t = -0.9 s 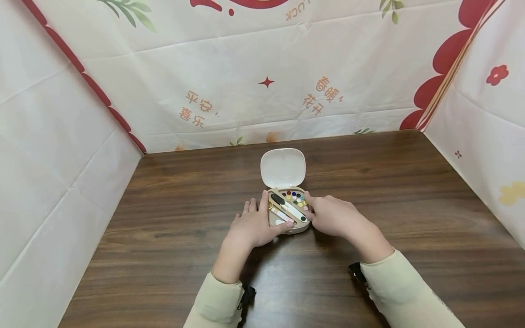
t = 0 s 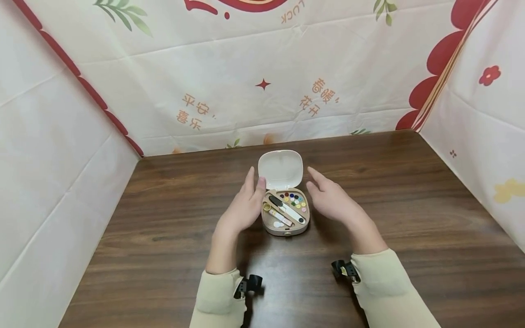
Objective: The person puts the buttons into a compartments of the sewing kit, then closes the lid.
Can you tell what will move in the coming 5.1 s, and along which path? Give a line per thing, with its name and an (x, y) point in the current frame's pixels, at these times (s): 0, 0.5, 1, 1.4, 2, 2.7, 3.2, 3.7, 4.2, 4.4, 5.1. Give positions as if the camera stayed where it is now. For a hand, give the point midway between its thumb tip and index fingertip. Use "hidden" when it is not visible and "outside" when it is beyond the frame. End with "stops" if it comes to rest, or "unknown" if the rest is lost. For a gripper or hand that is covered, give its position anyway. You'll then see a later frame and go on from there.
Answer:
white hinged sewing kit lid: (281, 169) (281, 169) (279, 164) (278, 165) (280, 172) (284, 177) (284, 181) (285, 187) (285, 190) (286, 194) (286, 199)
left hand: (267, 172) (259, 162) (265, 162) (264, 164) (270, 175) (279, 180) (279, 183) (277, 192) (278, 198) (279, 202) (281, 207)
right hand: (316, 174) (310, 168) (309, 167) (308, 168) (311, 174) (311, 181) (306, 186) (306, 191) (306, 197) (308, 200) (308, 204)

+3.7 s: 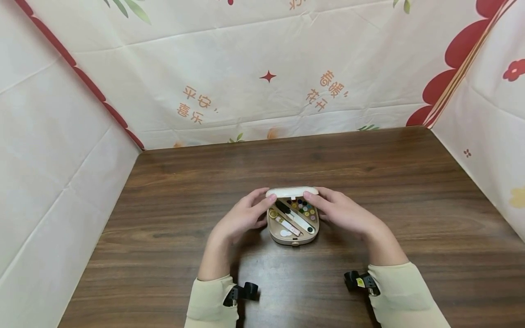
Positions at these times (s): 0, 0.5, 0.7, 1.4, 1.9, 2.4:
white hinged sewing kit lid: (292, 192) (292, 195) (293, 200) (292, 205) (293, 210) (294, 213)
left hand: (282, 192) (282, 197) (284, 202) (285, 207) (291, 213) (291, 218)
right hand: (312, 192) (312, 197) (314, 200) (314, 205) (315, 210) (313, 215)

